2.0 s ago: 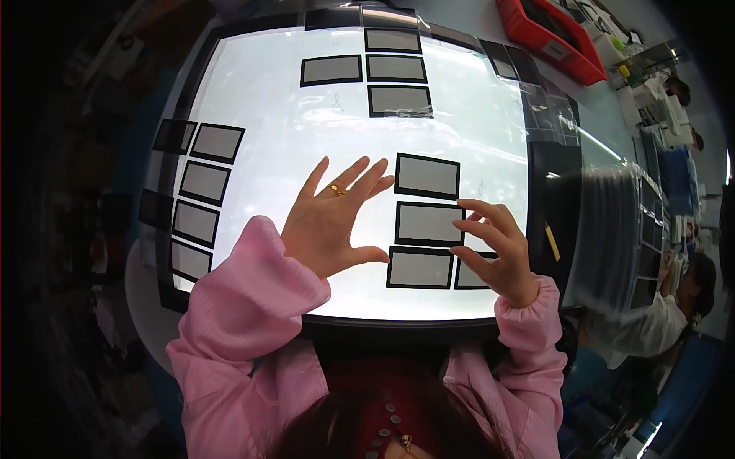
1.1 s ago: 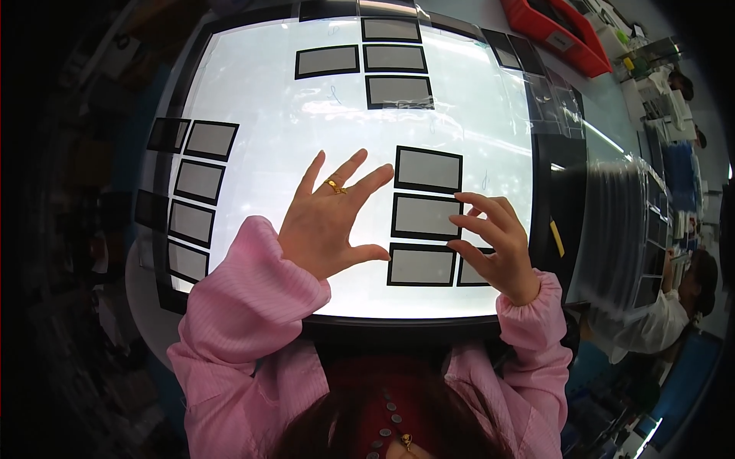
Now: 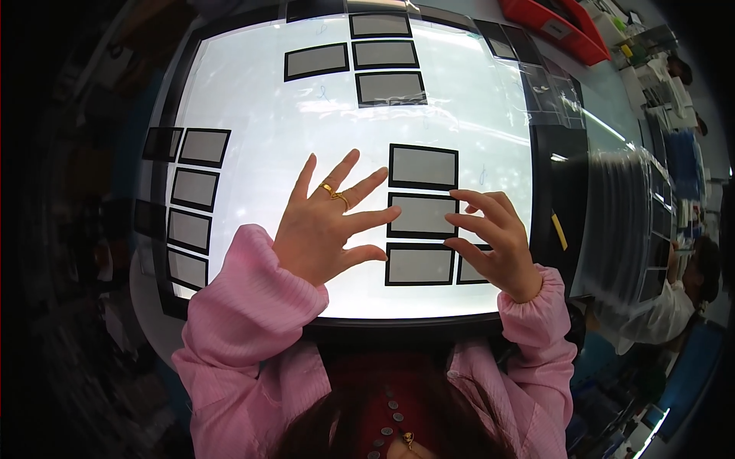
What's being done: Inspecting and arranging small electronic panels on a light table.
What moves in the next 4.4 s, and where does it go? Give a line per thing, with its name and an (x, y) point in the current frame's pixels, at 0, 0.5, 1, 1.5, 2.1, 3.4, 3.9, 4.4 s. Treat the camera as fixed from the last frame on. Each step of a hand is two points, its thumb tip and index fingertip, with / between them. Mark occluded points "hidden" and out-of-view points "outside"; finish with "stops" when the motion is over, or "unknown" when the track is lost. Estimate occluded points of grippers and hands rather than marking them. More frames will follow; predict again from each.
clear film sheet with black-framed panels: (423, 216) (421, 215) (423, 213) (427, 192) (440, 189) (409, 192) stops
black-framed gray panel: (419, 264) (419, 262) (420, 260) (432, 239) (433, 238) (434, 242) (418, 241) (415, 244)
black-framed gray panel: (480, 264) (477, 262) (477, 258) (495, 228) (501, 222) (484, 233) stops
left hand: (374, 261)/(397, 216) (373, 258)/(393, 215) (369, 246)/(365, 186) (394, 256)/(385, 235) (403, 245)/(405, 223) (363, 241)/(357, 200) (370, 266)/(369, 207) (383, 275)/(391, 247)
right hand: (449, 244)/(449, 217) (453, 239)/(450, 215) (441, 284)/(450, 231) (457, 255)/(465, 213) (423, 255)/(443, 223) (459, 276)/(463, 246) (446, 268)/(444, 244) (443, 270)/(442, 244)

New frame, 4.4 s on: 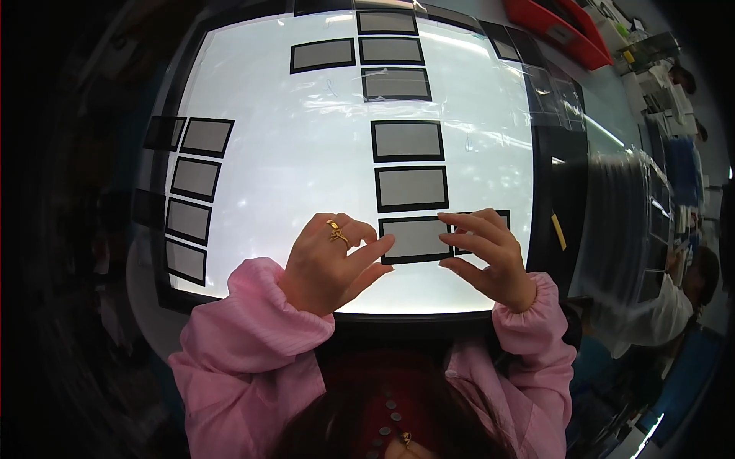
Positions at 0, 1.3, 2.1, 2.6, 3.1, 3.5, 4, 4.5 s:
black-framed gray panel: (482, 232) (480, 232) (480, 232) (479, 230) (469, 243) (465, 247) (588, 236) (460, 294)
left hand: (383, 270)/(392, 242) (383, 270)/(392, 245) (376, 268)/(389, 246) (381, 251)/(389, 239) (416, 270)/(433, 250) (414, 269)/(432, 248) (422, 266)/(447, 249) (451, 298)/(460, 292)
right hand: (443, 266)/(443, 240) (445, 265)/(444, 244) (443, 265)/(441, 244) (492, 223)/(501, 196) (457, 228)/(477, 218) (459, 239)/(452, 218) (609, 236)/(607, 228) (480, 322)/(487, 283)

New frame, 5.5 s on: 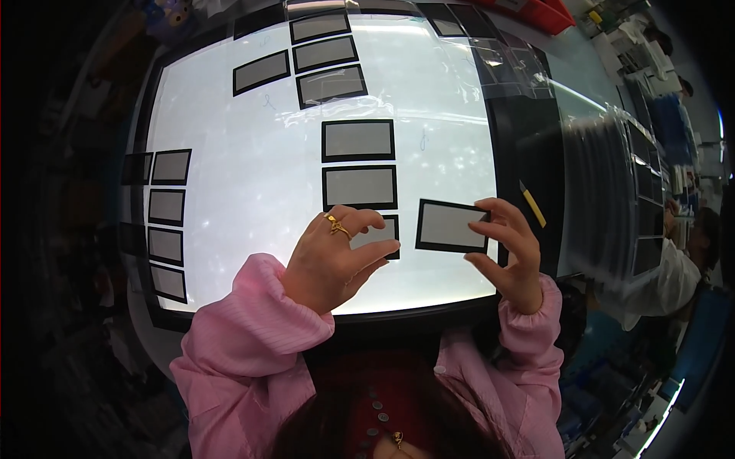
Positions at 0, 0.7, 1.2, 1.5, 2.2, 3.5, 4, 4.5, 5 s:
clear film sheet with black-framed panels: (359, 187) (359, 187) (359, 187) (359, 187) (359, 187) (354, 187) (335, 213) (336, 225) (336, 225)
black-framed gray panel: (366, 235) (366, 235) (366, 235) (366, 235) (366, 235) (370, 235) (344, 263) (341, 274) (341, 274)
black-framed gray panel: (452, 226) (484, 193) (445, 236) (441, 237) (457, 221) (477, 142) (478, 120) (470, 110) (470, 110)
right hand: (465, 257)/(470, 224) (489, 227)/(500, 196) (460, 263)/(462, 232) (458, 263)/(457, 234) (467, 251)/(475, 222) (488, 171)/(498, 151) (489, 146)/(502, 128) (547, 194)/(554, 175) (531, 201)/(536, 197)

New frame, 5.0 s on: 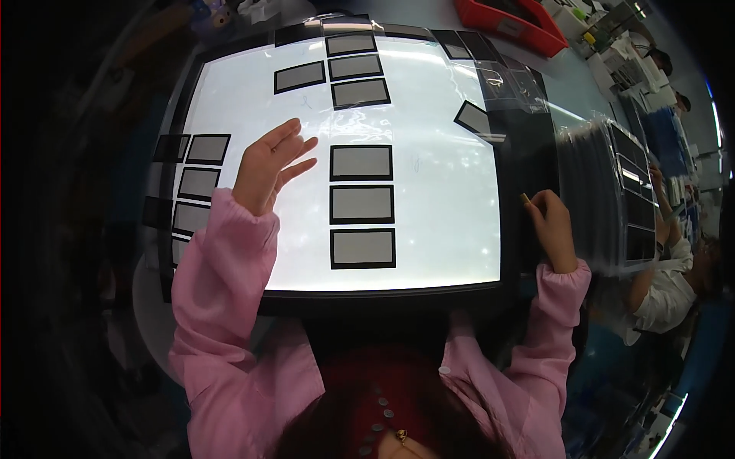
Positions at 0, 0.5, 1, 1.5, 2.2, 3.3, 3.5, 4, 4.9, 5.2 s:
clear film sheet with black-framed panels: (362, 204) (357, 202) (366, 242) (383, 251) (357, 228) (364, 220) (369, 226) stops
black-framed gray panel: (363, 248) (361, 247) (373, 287) (398, 295) (378, 269) (379, 268) (380, 272) stops
yellow-handled craft knife: (528, 203) (453, 143) (389, 227) (402, 216) (414, 150) (338, 155) (351, 158) stops
left hand: (300, 136)/(293, 120) (329, 137)/(318, 131) (322, 140)/(322, 111) (351, 193)/(334, 167) (338, 153)/(323, 125) (344, 177)/(348, 141) (349, 179)/(354, 140) stops
right hand: (530, 204)/(534, 201) (462, 159)/(463, 153) (400, 229)/(404, 228) (409, 219)/(408, 216) (446, 154)/(439, 159) (365, 163)/(366, 158) (381, 167)/(383, 162) stops

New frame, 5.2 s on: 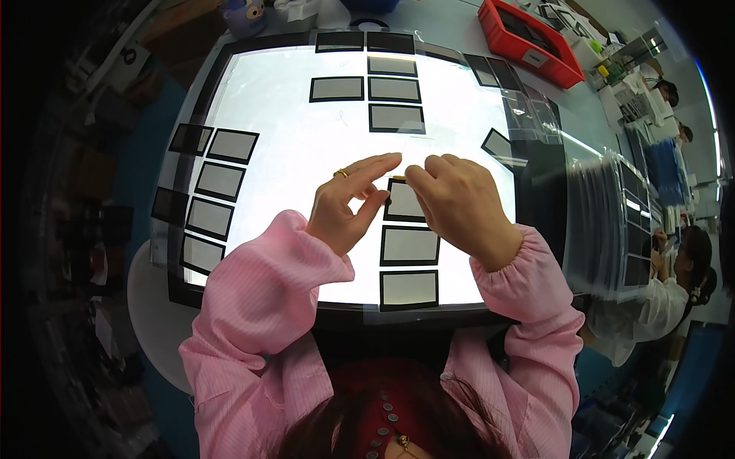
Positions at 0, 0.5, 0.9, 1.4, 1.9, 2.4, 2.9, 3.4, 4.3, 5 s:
clear film sheet with black-framed panels: (410, 246) (406, 244) (401, 246) (393, 247) (398, 251) (403, 254) (402, 239) (398, 245) (366, 259) (368, 254)
black-framed gray panel: (409, 289) (402, 288) (402, 288) (400, 290) (407, 292) (414, 294) (419, 278) (417, 283) (394, 291) (395, 284)
yellow-handled craft knife: (401, 178) (455, 187) (469, 186) (453, 205) (447, 208) (441, 204) (446, 245) (453, 261) (422, 264) (422, 258)
left hand: (384, 197)/(400, 162) (378, 196)/(391, 159) (370, 197)/(382, 154) (406, 200)/(398, 190) (415, 193)/(410, 187) (417, 195)/(416, 191) (415, 181)/(414, 177) (415, 186)/(413, 181) (361, 201)/(361, 196) (367, 196)/(367, 191)
right hand: (418, 183)/(420, 179) (464, 193)/(469, 193) (480, 194)/(481, 189) (457, 216)/(457, 207) (451, 218)/(451, 210) (444, 210)/(446, 207) (450, 253)/(453, 250) (458, 273)/(460, 267) (431, 279)/(433, 278) (432, 275)/(437, 277)

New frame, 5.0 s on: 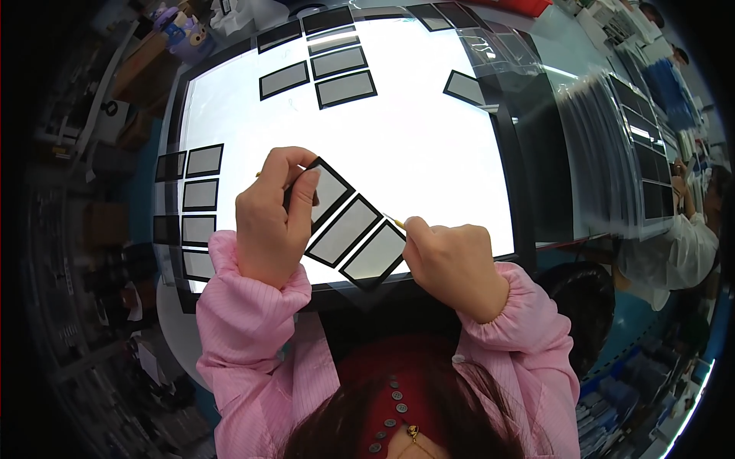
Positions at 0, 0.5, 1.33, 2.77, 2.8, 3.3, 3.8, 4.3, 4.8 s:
clear film sheet with black-framed panels: (343, 231) (332, 241) (290, 216) (305, 211) (305, 211) (354, 211) (375, 192) (384, 190) (388, 187)
black-framed gray panel: (374, 256) (369, 269) (317, 249) (329, 246) (329, 246) (370, 256) (375, 238) (380, 241) (379, 244)
yellow-handled craft knife: (400, 224) (412, 254) (394, 171) (409, 222) (405, 235) (441, 284) (419, 193) (362, 218) (353, 215)
left hand: (311, 173)/(310, 168) (288, 183)/(288, 178) (263, 163)/(263, 157) (226, 311)/(202, 282) (255, 303)/(229, 268) (339, 241)/(309, 189) (345, 228)/(341, 200) (357, 234)/(349, 191) (360, 231)/(355, 188)
right hand: (414, 240)/(419, 241) (428, 266)/(436, 271) (403, 191)/(373, 148) (378, 206)/(348, 195) (379, 216)/(336, 203) (419, 253)/(391, 236) (428, 202)/(426, 194) (377, 225)/(378, 220) (373, 222)/(370, 218)

